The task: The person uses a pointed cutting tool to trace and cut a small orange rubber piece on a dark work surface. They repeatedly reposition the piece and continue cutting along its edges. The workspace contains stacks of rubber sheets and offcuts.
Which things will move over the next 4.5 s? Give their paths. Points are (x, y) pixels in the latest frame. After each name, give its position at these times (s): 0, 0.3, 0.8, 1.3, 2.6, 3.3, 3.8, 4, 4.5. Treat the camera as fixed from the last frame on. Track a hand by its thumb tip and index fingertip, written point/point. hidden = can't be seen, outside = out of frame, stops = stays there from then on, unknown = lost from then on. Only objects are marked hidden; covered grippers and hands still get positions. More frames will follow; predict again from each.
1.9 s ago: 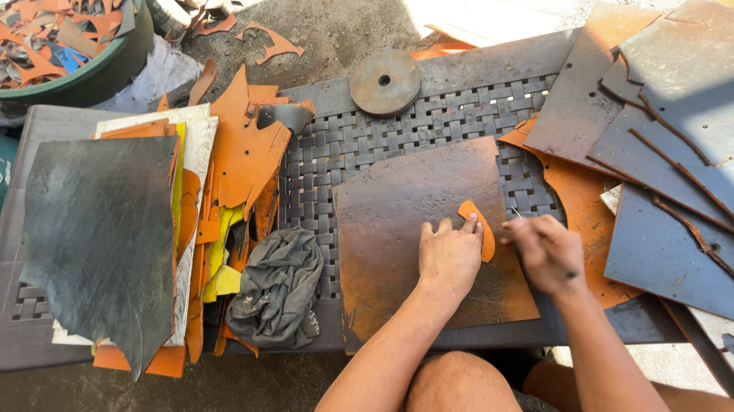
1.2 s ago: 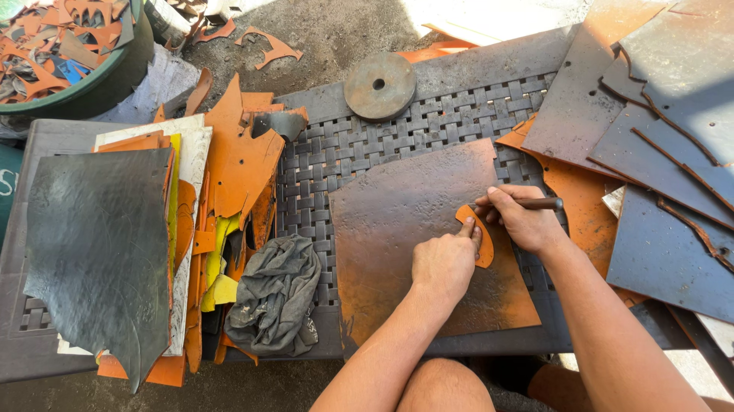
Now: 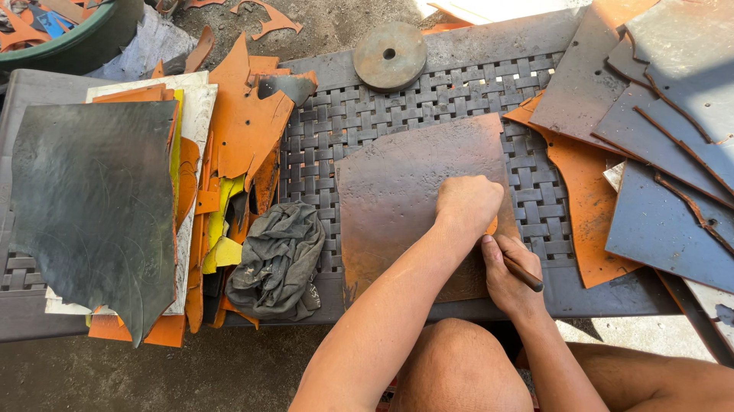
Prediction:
small curved orange template piece: (492, 224) (493, 226) (470, 202) (475, 228) (475, 212) (476, 209) (467, 211) (447, 262) (428, 263)
pointed tool with brown handle: (516, 269) (514, 268) (598, 174) (477, 180) (471, 146) (500, 134) (550, 199) (557, 264) (559, 262)
left hand: (479, 209)/(481, 207) (482, 213)/(483, 208) (509, 236)/(504, 231) (521, 240)/(511, 231) (508, 239)/(504, 228) (515, 233)/(506, 224) (489, 251)/(483, 250) (457, 293)/(443, 268) (442, 287)/(415, 258)
right hand: (485, 237)/(486, 250) (486, 239)/(489, 248) (547, 149)/(530, 169) (452, 187)/(465, 210) (444, 154)/(458, 174) (473, 137)/(482, 158) (521, 179)/(517, 181) (535, 230)/(537, 222) (550, 235)/(549, 224)

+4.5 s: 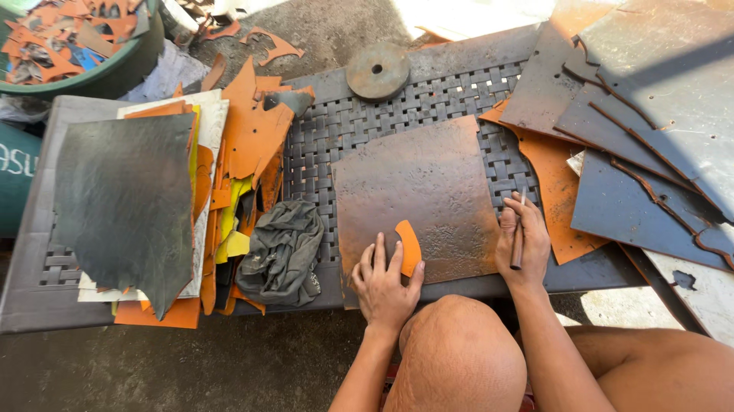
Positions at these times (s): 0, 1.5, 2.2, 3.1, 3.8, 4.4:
small curved orange template piece: (409, 246) (343, 291) (352, 259) (353, 242) (344, 241) (354, 237)
pointed tool with brown handle: (518, 235) (506, 246) (494, 243) (469, 230) (386, 244) (386, 233)
squarish brown-orange rubber sheet: (413, 206) (418, 200) (418, 199) (407, 191) (405, 182) (403, 181)
left hand: (422, 267)/(398, 243) (336, 305)/(332, 296) (337, 271)/(335, 259) (344, 266)/(337, 246) (351, 265)/(339, 253) (362, 263)/(350, 247)
right hand: (507, 211)/(508, 203) (492, 232)/(497, 231) (482, 236)/(487, 236) (467, 225)/(463, 221) (372, 248)/(372, 237) (371, 264)/(371, 238)

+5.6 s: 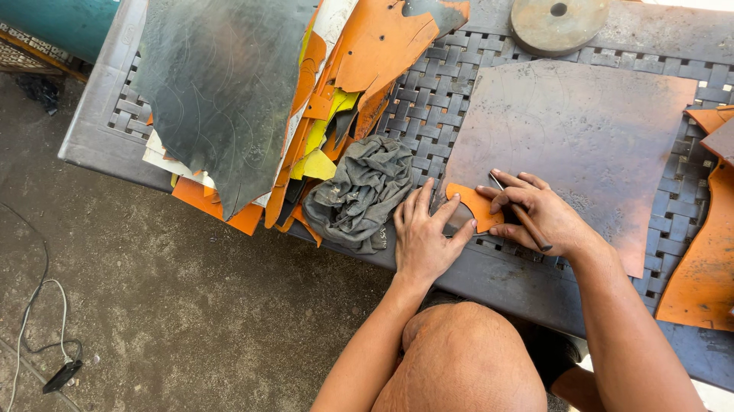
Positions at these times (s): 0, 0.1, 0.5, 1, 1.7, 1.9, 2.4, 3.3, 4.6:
small curved orange template piece: (476, 206) (476, 207) (475, 207) (474, 206) (481, 204) (480, 205) (480, 202) (505, 224) (466, 195)
pointed tool with brown handle: (522, 215) (522, 215) (521, 214) (521, 217) (523, 152) (510, 151) (515, 167) (555, 248) (491, 278)
left hand: (472, 226)/(457, 198) (474, 227)/(458, 199) (475, 229)/(457, 199) (483, 232)/(468, 207) (483, 235)/(475, 225) (483, 236)/(476, 232) (484, 232)/(479, 235) (492, 207)/(492, 208) (506, 208)/(509, 204)
right hand: (490, 234)/(497, 212) (491, 234)/(498, 213) (491, 235)/(498, 214) (491, 234)/(497, 214) (488, 145)/(475, 167) (474, 149)/(469, 173) (475, 165)/(473, 181) (518, 226)/(503, 239) (477, 253)/(486, 236)

